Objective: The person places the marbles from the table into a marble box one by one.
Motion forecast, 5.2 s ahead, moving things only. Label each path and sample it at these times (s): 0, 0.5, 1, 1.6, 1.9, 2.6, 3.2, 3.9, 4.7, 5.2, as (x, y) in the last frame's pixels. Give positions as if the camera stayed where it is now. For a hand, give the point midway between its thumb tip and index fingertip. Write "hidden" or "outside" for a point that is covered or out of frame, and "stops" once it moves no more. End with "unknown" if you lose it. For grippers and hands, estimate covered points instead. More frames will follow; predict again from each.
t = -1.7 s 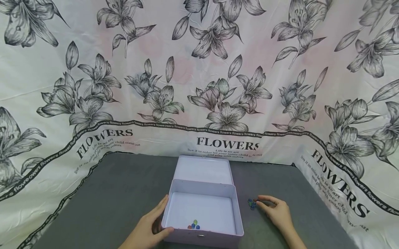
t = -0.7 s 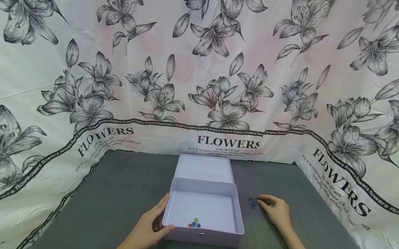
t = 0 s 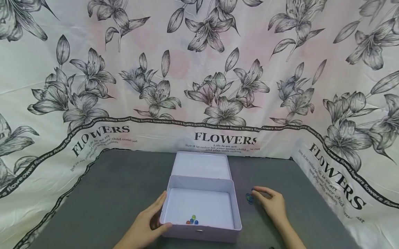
blue marble: (252, 190) (239, 180) (221, 171) (198, 171) (195, 175) (189, 197) (192, 212) stops
right hand: (255, 188) (242, 179) (225, 171) (203, 169) (199, 175) (193, 195) (196, 192) (209, 182) (253, 183) (255, 194)

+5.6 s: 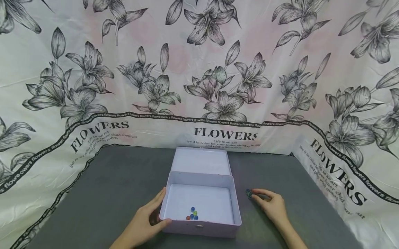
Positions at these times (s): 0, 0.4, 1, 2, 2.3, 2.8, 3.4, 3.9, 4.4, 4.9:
blue marble: (251, 194) (252, 194) (252, 194) (247, 188) (240, 181) (218, 173) (199, 171) (194, 183) (195, 194) (184, 217)
right hand: (255, 192) (255, 193) (255, 193) (250, 187) (243, 179) (222, 171) (205, 169) (200, 181) (201, 193) (201, 191)

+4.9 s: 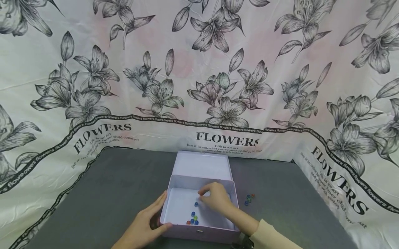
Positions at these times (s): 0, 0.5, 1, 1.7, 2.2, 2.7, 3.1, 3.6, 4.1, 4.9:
blue marble: (246, 203) (246, 203) (246, 203) (246, 203) (246, 203) (246, 203) (246, 203) (246, 202) (245, 193) (225, 175)
right hand: (202, 195) (204, 182) (217, 179) (247, 186) (248, 196) (249, 201) (249, 202) (248, 201) (248, 193) (229, 175)

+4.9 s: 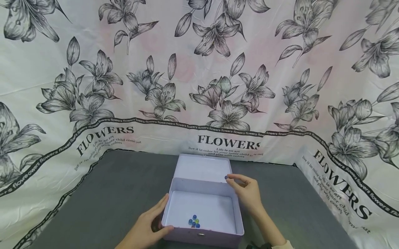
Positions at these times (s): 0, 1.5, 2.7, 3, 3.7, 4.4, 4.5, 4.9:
blue marble: (226, 178) (198, 196) (192, 222) stops
right hand: (230, 177) (201, 196) (203, 192) (206, 184) (222, 181) (254, 187) (254, 190) (252, 196)

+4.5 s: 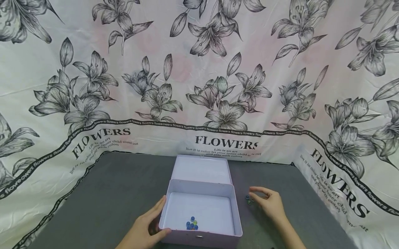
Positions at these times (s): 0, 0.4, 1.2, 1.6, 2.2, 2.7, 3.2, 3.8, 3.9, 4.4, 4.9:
pale green marble: (249, 202) (249, 202) (249, 202) (249, 201) (248, 194) (248, 181) (231, 176) (204, 175) (202, 174) (200, 177) (195, 193)
right hand: (252, 190) (250, 197) (250, 200) (250, 200) (251, 193) (250, 180) (234, 177) (208, 176) (207, 175) (203, 180) (199, 193)

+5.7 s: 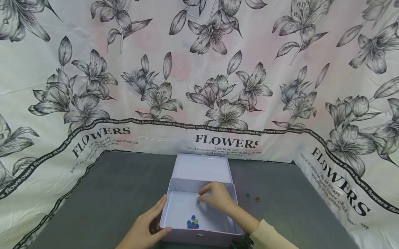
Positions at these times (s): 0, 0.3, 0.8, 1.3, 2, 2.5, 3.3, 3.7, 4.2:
right hand: (201, 196) (201, 190) (209, 187) (224, 182) (250, 182) (259, 191) (259, 197) (259, 196) (258, 192)

